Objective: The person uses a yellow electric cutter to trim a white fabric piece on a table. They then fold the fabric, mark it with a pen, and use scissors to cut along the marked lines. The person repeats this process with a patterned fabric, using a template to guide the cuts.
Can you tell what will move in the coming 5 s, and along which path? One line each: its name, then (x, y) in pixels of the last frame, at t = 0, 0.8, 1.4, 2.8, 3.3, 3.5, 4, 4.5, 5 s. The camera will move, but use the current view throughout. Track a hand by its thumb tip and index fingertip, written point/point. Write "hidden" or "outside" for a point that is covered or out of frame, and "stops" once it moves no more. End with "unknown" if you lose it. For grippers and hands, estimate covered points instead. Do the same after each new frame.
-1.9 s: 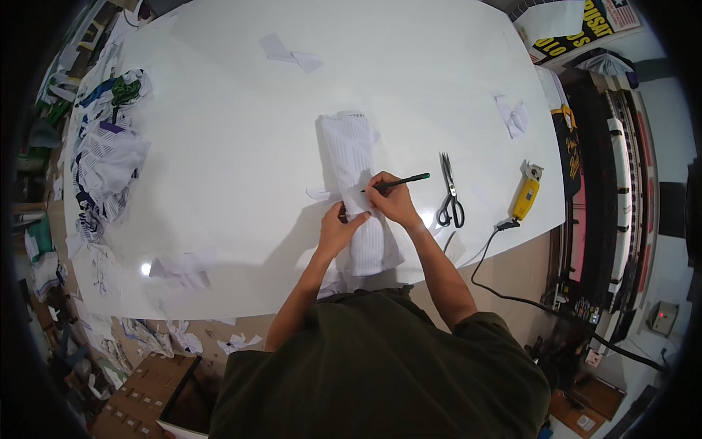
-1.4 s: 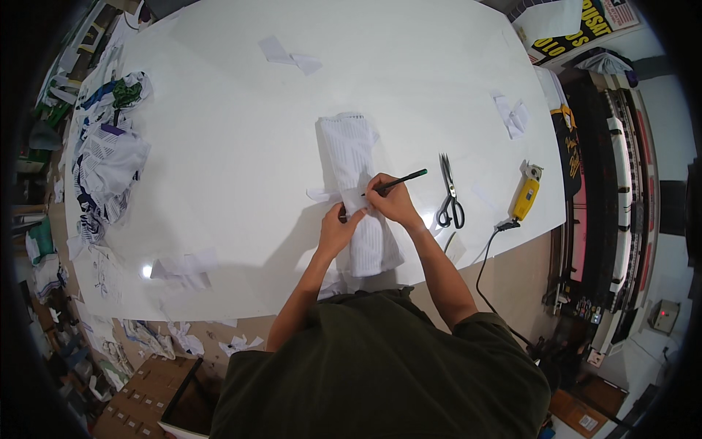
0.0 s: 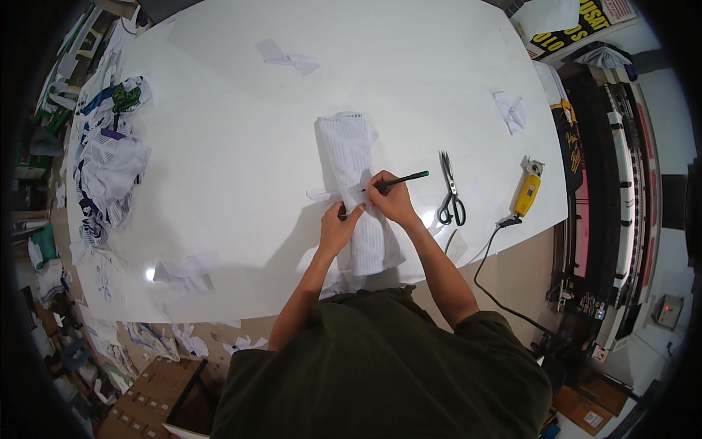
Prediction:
black pen with green end: (397, 181) (400, 182) (402, 182) (401, 201) (401, 200) (404, 199) (408, 198) stops
right hand: (368, 188)/(371, 189) (370, 187)/(374, 187) (373, 186)/(377, 188) (370, 200)/(376, 199) (371, 199)/(376, 199) (373, 198)/(378, 200) stops

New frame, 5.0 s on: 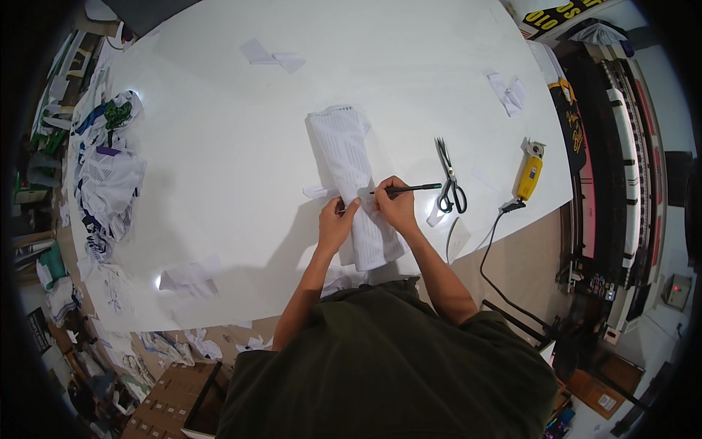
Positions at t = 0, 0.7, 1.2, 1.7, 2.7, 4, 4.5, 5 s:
black pen with green end: (407, 189) (403, 190) (407, 189) (406, 188) (408, 189) (419, 196) (380, 191) (339, 199)
folded white striped fabric bundle: (355, 187) (355, 187) (355, 187) (355, 187) (355, 187) (351, 184) (174, 233) (96, 258)
left hand: (357, 201)/(352, 204) (357, 201)/(352, 204) (356, 202)/(351, 204) (354, 202)/(351, 203) (354, 201)/(351, 204) (371, 202)/(344, 191) (167, 243)/(162, 235) (83, 262)/(89, 264)
right hand: (375, 190)/(379, 191) (374, 191)/(377, 192) (376, 191)/(379, 193) (375, 189)/(379, 192) (378, 189)/(381, 192) (399, 175)/(395, 169) (359, 176)/(357, 174) (319, 189)/(320, 186)

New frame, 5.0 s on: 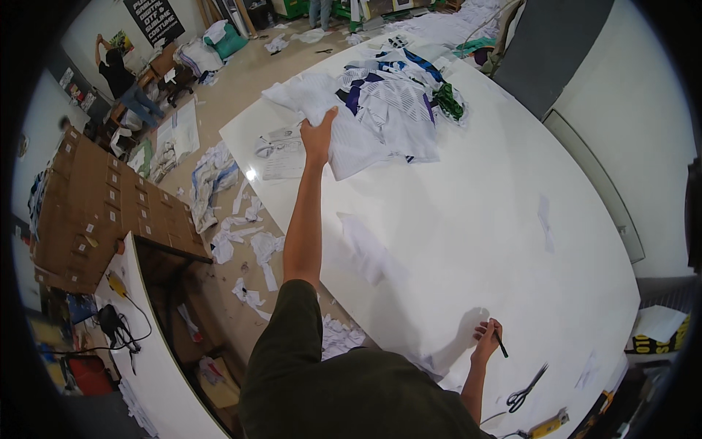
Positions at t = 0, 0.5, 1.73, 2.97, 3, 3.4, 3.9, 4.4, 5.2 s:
black pen with green end: (499, 341) (501, 328) (511, 402) (536, 407) stops
folded white striped fabric bundle: (329, 123) (348, 167) stops
white and purple patterned jersey panel: (393, 119) (393, 119) (393, 119) (393, 119) (393, 119) (394, 121) (446, 80) (525, 179) (494, 281)
white fabric scrap: (367, 248) (367, 248) (514, 341) (573, 367) stops
left hand: (334, 112)/(321, 115) (344, 225)/(322, 209) (540, 359)/(539, 344) (362, 222)/(361, 215) (371, 211)/(369, 203) (411, 108)/(412, 105) (477, 33)/(464, 22) (450, 76)/(453, 69) (397, 280)/(400, 268)
right hand: (492, 322)/(490, 321) (485, 323)/(481, 324) (494, 401)/(485, 405) (534, 373)/(545, 372) (534, 368)/(545, 367) (484, 240)/(495, 231) (485, 76)/(489, 72) (655, 217)/(656, 207) (509, 380)/(518, 372)

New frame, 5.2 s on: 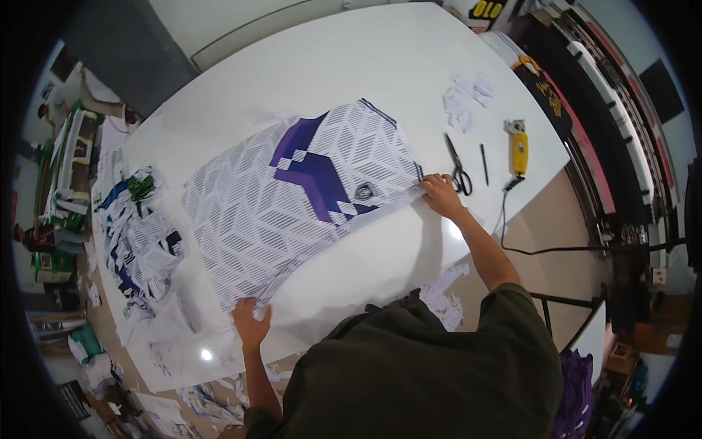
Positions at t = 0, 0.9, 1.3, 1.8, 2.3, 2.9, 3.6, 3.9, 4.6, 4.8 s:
white and purple patterned jersey panel: (298, 198) (307, 217) (305, 223) (307, 229) (299, 221) (292, 217) (298, 209) stops
left hand: (263, 305)/(252, 300) (222, 327)/(220, 328) (227, 327)/(225, 333) (242, 352)/(244, 355) (196, 316)/(198, 318) (177, 242)/(181, 245) (174, 237)/(179, 237) (172, 238)/(178, 239) (204, 253)/(194, 251) (227, 262)/(209, 257)
right hand: (428, 196)/(422, 185) (433, 214)/(430, 205) (432, 220)/(431, 211) (448, 225)/(446, 221) (428, 168)/(426, 171) (375, 126)/(377, 127) (369, 121)/(372, 122) (366, 120)/(369, 121) (383, 156)/(384, 150) (392, 171)/(392, 160)

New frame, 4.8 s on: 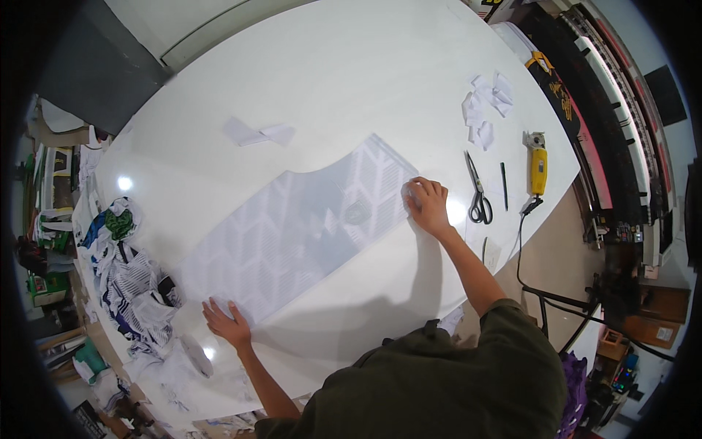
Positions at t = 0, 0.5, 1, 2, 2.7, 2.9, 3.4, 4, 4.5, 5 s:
white and purple patterned jersey panel: (298, 233) (298, 233) (298, 233) (298, 233) (298, 233) (298, 233) (307, 242) (315, 249) stops
left hand: (230, 304)/(209, 300) (236, 305)/(213, 302) (240, 309)/(217, 308) (260, 323)/(237, 320) (256, 328)/(233, 324) (256, 329)/(234, 325) (248, 348)/(244, 339) (241, 352)/(240, 347) (244, 356)/(244, 353) (246, 356)/(245, 352)
right hand: (410, 199)/(411, 187) (426, 207)/(423, 189) (410, 198)/(408, 183) (365, 186)/(366, 185) (356, 199)/(355, 198) (368, 212)/(367, 211) (439, 213)/(431, 203) (447, 220)/(439, 212) stops

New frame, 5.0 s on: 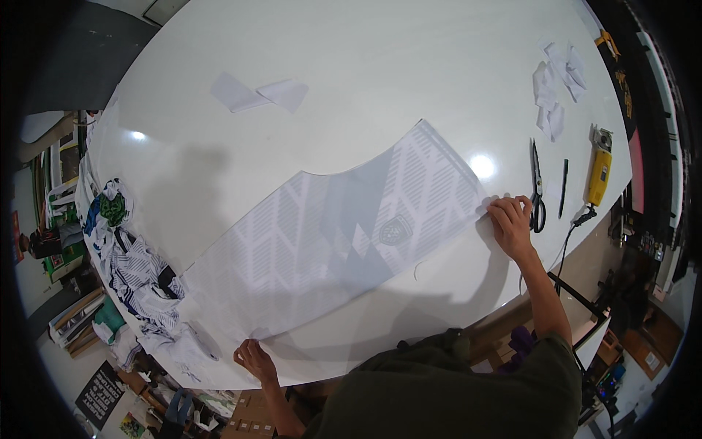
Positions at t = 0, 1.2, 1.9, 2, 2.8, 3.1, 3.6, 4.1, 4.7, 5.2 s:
black pen with green end: (564, 188) (564, 188) (564, 188) (564, 188) (573, 169) (541, 178) (489, 190) stops
small curved paper template: hidden (543, 277) (490, 240) (476, 227) (472, 218) (472, 216) (480, 219) stops
left hand: (255, 344)/(254, 341) (253, 309)/(230, 306) (462, 243)/(448, 208) (450, 233)/(435, 199) (447, 234)/(432, 200) (447, 235)/(432, 200) (446, 234)/(432, 199) (448, 234)/(435, 200) (445, 227)/(438, 202) (447, 227)/(439, 203)
right hand: (497, 218)/(492, 208) (518, 267)/(537, 246) (492, 201)/(491, 195) (526, 187)/(534, 182) (566, 179)/(561, 167) (525, 176)/(523, 172) (469, 213)/(479, 181) stops

